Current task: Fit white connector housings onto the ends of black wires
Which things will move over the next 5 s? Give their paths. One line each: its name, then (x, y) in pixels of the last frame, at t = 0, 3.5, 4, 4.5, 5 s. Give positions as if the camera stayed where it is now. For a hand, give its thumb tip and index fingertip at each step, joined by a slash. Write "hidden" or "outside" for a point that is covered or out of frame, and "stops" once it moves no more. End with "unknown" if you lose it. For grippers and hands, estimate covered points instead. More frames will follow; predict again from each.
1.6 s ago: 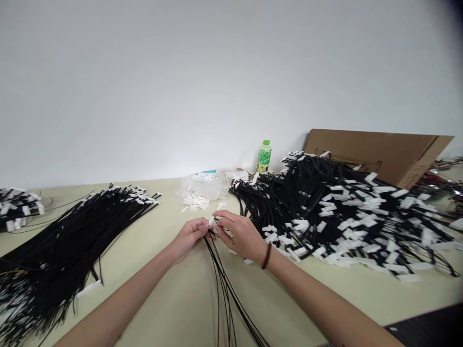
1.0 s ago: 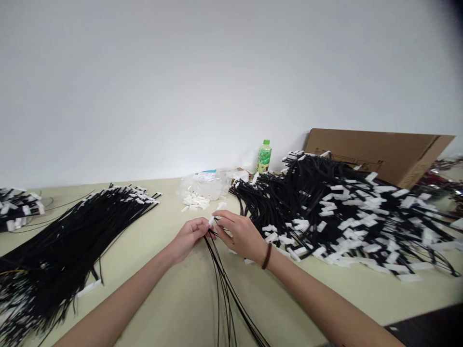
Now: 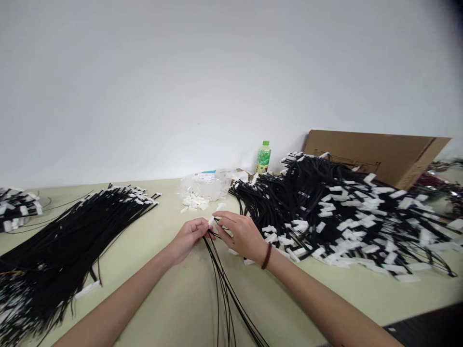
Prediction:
white connector housing: (211, 222) (208, 219) (208, 219) (206, 218) (203, 214)
bundle of black wires: (219, 270) (215, 263) stops
left hand: (210, 224)/(213, 231) (208, 222)/(210, 228) (207, 221)/(209, 228) (205, 220)/(207, 226) (203, 216)/(206, 222)

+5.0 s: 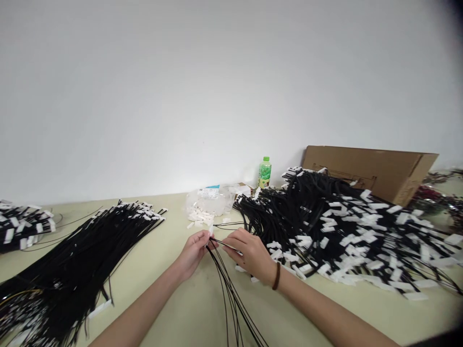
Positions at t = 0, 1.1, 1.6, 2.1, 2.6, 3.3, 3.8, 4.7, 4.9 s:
white connector housing: (211, 230) (211, 230) (212, 231) (211, 230) (214, 232) (218, 234) stops
bundle of black wires: (224, 277) (227, 281) (227, 281) (227, 279) (228, 279) (229, 281) (229, 283) stops
left hand: (212, 233)/(214, 238) (212, 232)/(215, 237) (212, 232)/(215, 237) (211, 232)/(214, 237) (214, 233)/(216, 239) (219, 238)/(220, 244) stops
right hand: (225, 249)/(222, 247) (222, 256)/(215, 254) (222, 257)/(210, 255) (244, 219)/(242, 213) (280, 199)/(278, 192) (231, 236)/(232, 243) (229, 237)/(234, 246) (230, 237)/(230, 242) (229, 238)/(226, 242)

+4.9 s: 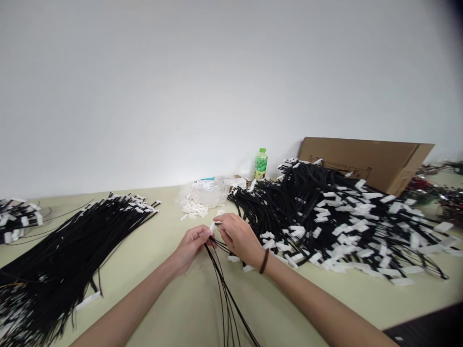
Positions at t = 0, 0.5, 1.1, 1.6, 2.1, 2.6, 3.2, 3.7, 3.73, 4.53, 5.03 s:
right hand: (221, 229)/(218, 232) (222, 229)/(217, 232) (232, 214)/(228, 210) (247, 207)/(243, 211) (226, 226)/(230, 236) (226, 226)/(231, 237) (226, 226)/(229, 233) (222, 230)/(224, 237) (222, 230)/(225, 237) (225, 232)/(228, 240) (227, 233)/(226, 240)

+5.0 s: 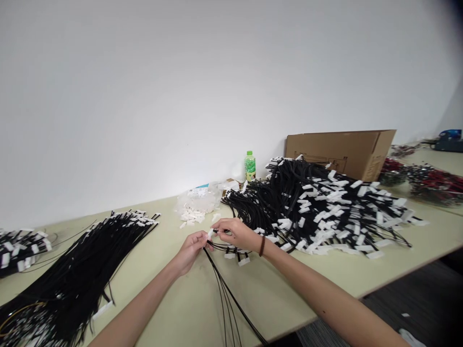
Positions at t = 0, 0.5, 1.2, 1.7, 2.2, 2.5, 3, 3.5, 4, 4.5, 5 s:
bundle of black wires: (219, 277) (219, 277) (218, 274) (218, 276) (216, 266) (214, 268) (208, 260) (210, 260) (210, 261) (210, 261) (212, 269)

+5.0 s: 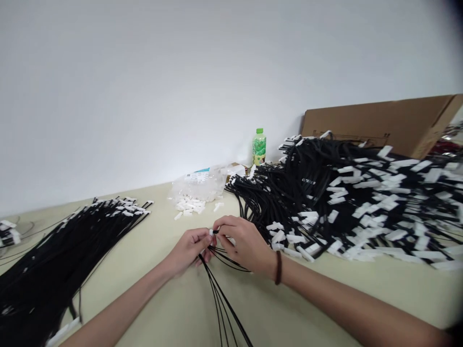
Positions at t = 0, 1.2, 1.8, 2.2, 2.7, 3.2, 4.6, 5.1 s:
bundle of black wires: (213, 280) (222, 291) stops
left hand: (216, 234)/(214, 247) (211, 237)/(214, 243) (208, 234)/(213, 240) (208, 231)/(212, 239) (208, 233)/(212, 241) (206, 233)/(210, 240) (207, 234)/(213, 241) (210, 236)/(215, 242)
right hand: (222, 236)/(221, 245) (206, 253)/(209, 258) (208, 254)/(205, 260) (235, 206)/(232, 207) (233, 221)/(228, 224) (225, 238)/(228, 243) (220, 243)/(224, 252) (218, 243)/(225, 254)

